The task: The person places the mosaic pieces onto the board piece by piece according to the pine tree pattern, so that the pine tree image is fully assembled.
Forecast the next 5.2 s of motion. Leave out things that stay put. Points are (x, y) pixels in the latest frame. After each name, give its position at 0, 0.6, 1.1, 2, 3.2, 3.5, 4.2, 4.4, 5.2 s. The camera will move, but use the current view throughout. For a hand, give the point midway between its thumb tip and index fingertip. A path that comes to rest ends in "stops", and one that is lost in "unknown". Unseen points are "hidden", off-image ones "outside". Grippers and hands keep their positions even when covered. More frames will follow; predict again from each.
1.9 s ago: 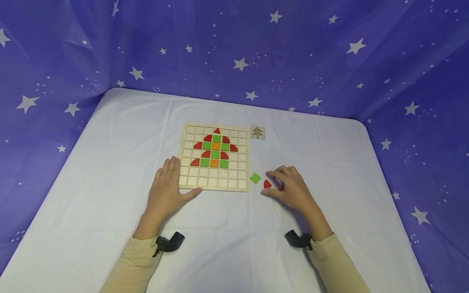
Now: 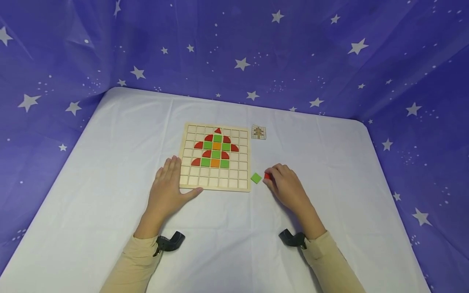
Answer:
red quarter-circle mosaic tile: (267, 176) (237, 168) (233, 166) stops
right hand: (264, 177) (233, 169) (228, 169) (230, 166) (234, 166) (237, 165) (270, 184) (268, 186) (264, 184)

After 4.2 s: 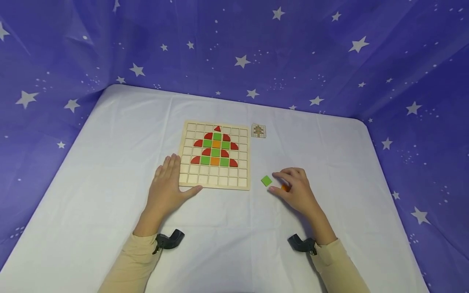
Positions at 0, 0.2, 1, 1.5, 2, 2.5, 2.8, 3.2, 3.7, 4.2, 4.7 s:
green square mosaic tile: (266, 181) (266, 181) (264, 180) (262, 181) (258, 179) (227, 174) (216, 173) stops
right hand: (270, 183) (268, 185) (264, 182) (262, 184) (256, 182) (224, 177) (213, 175) (211, 174) (211, 173) (229, 174) (276, 186)

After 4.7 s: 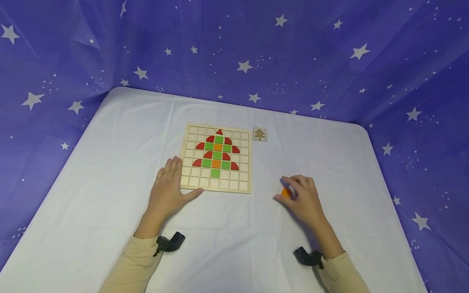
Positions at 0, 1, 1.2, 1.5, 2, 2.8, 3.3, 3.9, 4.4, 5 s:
orange square mosaic tile: (286, 193) (286, 194) (286, 194) (285, 193) (283, 192) (226, 185) (213, 184) stops
right hand: (277, 189) (284, 197) (284, 197) (283, 196) (279, 195) (222, 188) (209, 186) stops

